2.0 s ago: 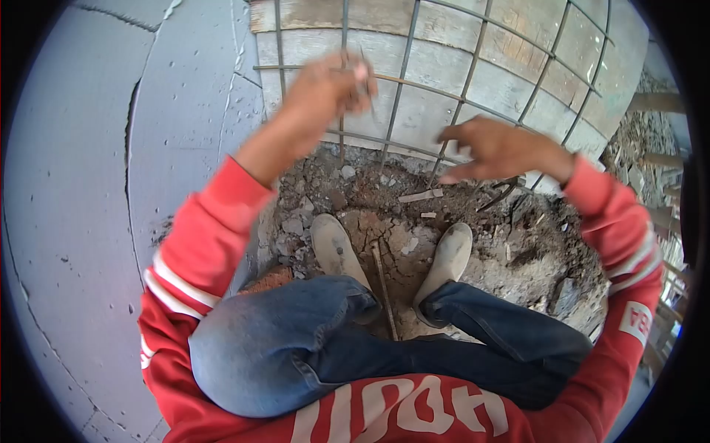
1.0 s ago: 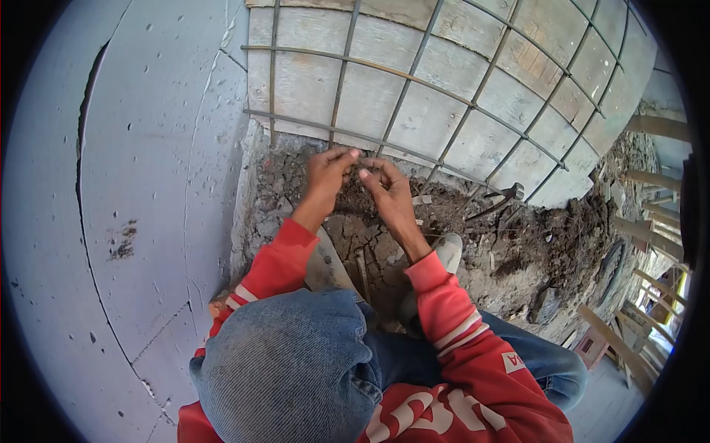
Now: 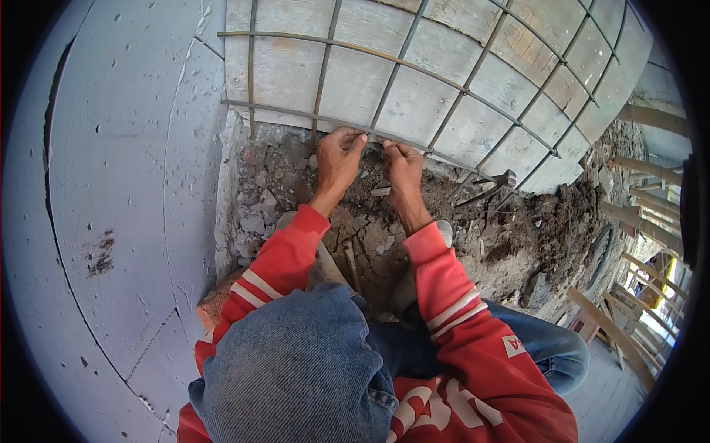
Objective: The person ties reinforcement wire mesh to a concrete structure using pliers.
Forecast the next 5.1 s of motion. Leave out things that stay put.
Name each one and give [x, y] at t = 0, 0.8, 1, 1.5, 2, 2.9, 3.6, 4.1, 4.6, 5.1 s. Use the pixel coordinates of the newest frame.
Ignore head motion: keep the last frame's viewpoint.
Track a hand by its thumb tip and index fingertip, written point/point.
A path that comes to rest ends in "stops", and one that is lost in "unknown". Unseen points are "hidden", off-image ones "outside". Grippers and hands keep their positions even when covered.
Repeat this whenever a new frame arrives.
thin metal tie wire: [375, 141] [370, 137] [373, 136] [373, 139] [381, 139] [351, 116] [400, 79] [388, 87] [377, 107] [379, 121]
right hand: [387, 142]/[382, 145] [382, 137]/[377, 140] [382, 135]/[379, 141] [383, 135]/[378, 141] [393, 143]/[401, 148] [355, 99]/[356, 100] [384, 143]/[367, 121] [383, 147]/[365, 133] [405, 145]/[399, 120] [400, 157]/[389, 132]

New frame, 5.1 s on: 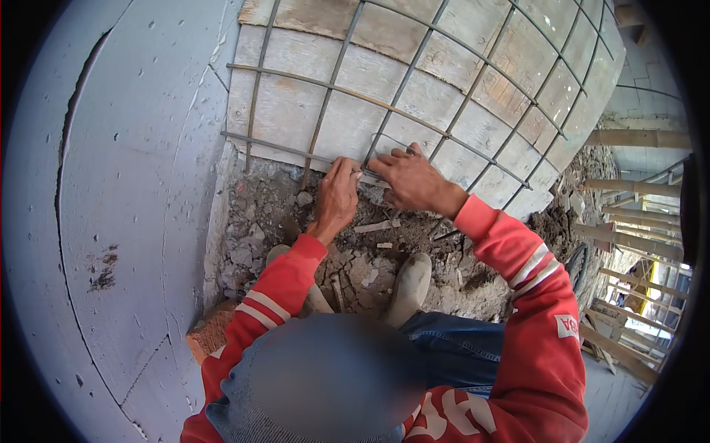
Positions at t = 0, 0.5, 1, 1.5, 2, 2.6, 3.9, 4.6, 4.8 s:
thin metal tie wire: [369, 162] [377, 149] [383, 149] [388, 150] [394, 145] [468, 212] [365, 177] [363, 178] [360, 164]
right hand: [387, 195]/[378, 172] [391, 182]/[382, 161] [382, 191]/[385, 173] [388, 192]/[389, 184] [425, 220]/[428, 215] [541, 251]/[546, 255] [371, 200]/[369, 183] [359, 204]/[356, 184] [360, 158]/[354, 173]

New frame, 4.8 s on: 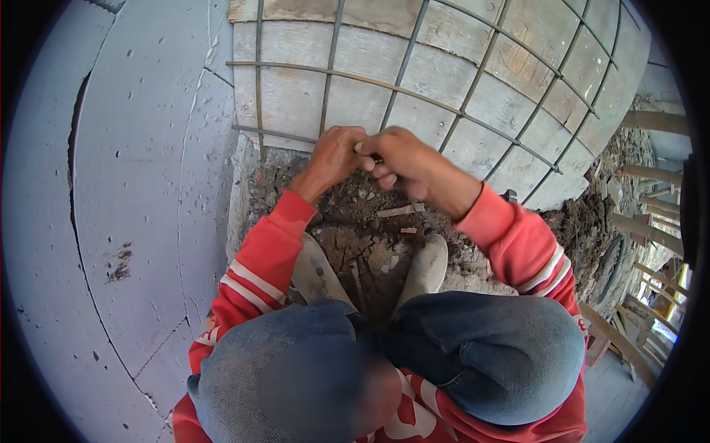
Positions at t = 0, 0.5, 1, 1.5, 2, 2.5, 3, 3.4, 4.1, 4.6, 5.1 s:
long-handled steel pliers: [508, 197] [508, 197] [508, 197] [508, 197] [508, 197] [511, 207] [672, 197] [355, 214] [389, 162] [387, 166] [375, 176]
thin metal tie wire: [364, 150] [354, 134] [367, 124] [411, 125] [423, 134] [417, 132] [417, 132] [417, 132] [417, 132] [406, 136] [396, 166]
left hand: [372, 157]/[366, 149] [387, 154]/[366, 133] [384, 152]/[350, 120] [375, 163]/[365, 146] [378, 157]/[379, 149] [357, 171]/[349, 162] [369, 159]/[377, 161] [363, 154]/[374, 159] [365, 147]/[372, 160] stops
right hand: [360, 144]/[355, 160] [362, 129]/[366, 120] [381, 116]/[377, 105] [441, 154]/[438, 151] [495, 217]/[507, 223] [519, 218]/[514, 214] unknown

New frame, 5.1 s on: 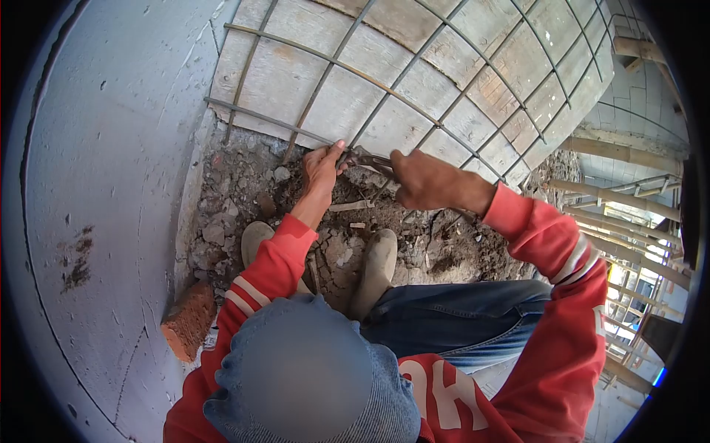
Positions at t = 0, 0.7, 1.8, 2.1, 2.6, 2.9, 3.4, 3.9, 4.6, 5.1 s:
long-handled steel pliers: [388, 167] [400, 148] [393, 150] [413, 156] [407, 166] [414, 141] [439, 146] [442, 116] [462, 140] [438, 137]
thin metal tie wire: [372, 162] [378, 157] [372, 157] [426, 125] hidden hidden hidden hidden [362, 65] [421, 58]
left hand: [342, 141]/[345, 154] [342, 141]/[346, 152] [344, 185]/[339, 161] [407, 167]/[410, 148] [420, 177]/[412, 163] [420, 162]/[422, 147] [425, 165]/[421, 145] [417, 155]/[417, 140] [415, 177]/[414, 160] [415, 158]/[419, 140]
right hand: [400, 186]/[405, 179] [424, 159]/[426, 152] [396, 203]/[393, 203] [430, 192]/[432, 167] [402, 217]/[411, 225] [434, 167]/[439, 139] [429, 199]/[434, 192] [432, 143]/[438, 130] [430, 166]/[431, 156] [431, 156]/[434, 150]

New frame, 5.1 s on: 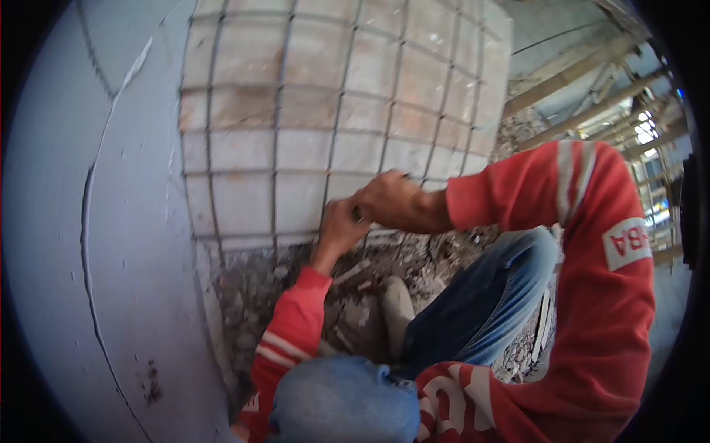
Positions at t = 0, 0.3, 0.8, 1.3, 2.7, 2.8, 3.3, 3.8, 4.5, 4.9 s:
long-handled steel pliers: [358, 210] [367, 207] [362, 218] [359, 210] [306, 259] [298, 257] [264, 288] [261, 308] [308, 289] [308, 289]
thin metal tie wire: [337, 132] [361, 115] [352, 150] [350, 159] [431, 231] [446, 223] [417, 207] [476, 191] [414, 208] [465, 140]
left hand: [373, 215]/[369, 198] [368, 202]/[357, 188] [381, 205]/[362, 193] [380, 220]/[371, 213] [344, 278]/[330, 265] [332, 274]/[322, 261] [258, 278]/[258, 275] [253, 296]/[260, 299] [462, 95]/[447, 103] [485, 120]/[469, 123]
right hand: [383, 208]/[383, 202] [393, 222]/[383, 211] [383, 210]/[380, 198] [375, 203]/[363, 189] [440, 236]/[430, 239] [445, 233]/[433, 234] [429, 196]/[415, 210] [457, 192]/[456, 177] [415, 203]/[403, 199] [466, 172]/[457, 166]

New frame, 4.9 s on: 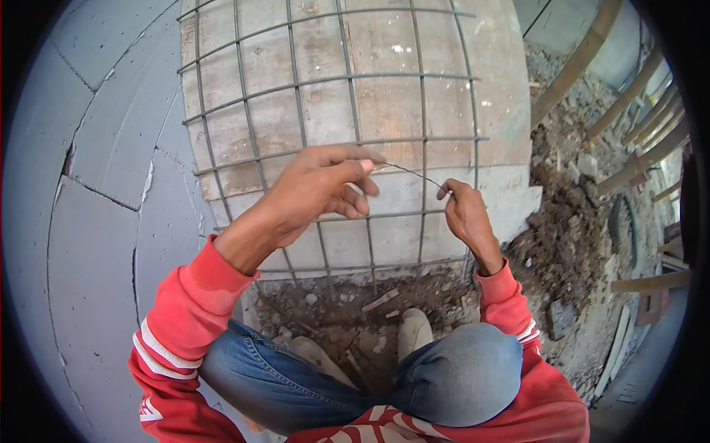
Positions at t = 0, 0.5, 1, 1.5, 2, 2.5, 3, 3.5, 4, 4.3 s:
thin metal tie wire: [415, 173] [435, 204] [454, 265] [385, 237] [400, 207] [401, 203] [435, 208] [426, 189] [372, 156] [364, 154]
left hand: [367, 164]/[378, 164] [377, 199]/[370, 198] [393, 261]/[387, 259] [374, 235]/[366, 227] [370, 159]/[372, 173] [353, 155]/[366, 172] [431, 198]/[427, 196] [411, 175]/[415, 175] [340, 165]/[335, 164] [352, 161]/[350, 159]
right hand: [455, 202]/[445, 195] [509, 206]/[489, 196] [499, 292]/[496, 289] [396, 245]/[390, 248] [421, 238]/[424, 237] [421, 236]/[423, 234] [439, 223]/[430, 218] [443, 201]/[434, 195] [414, 149]/[408, 148] [384, 155]/[377, 155]

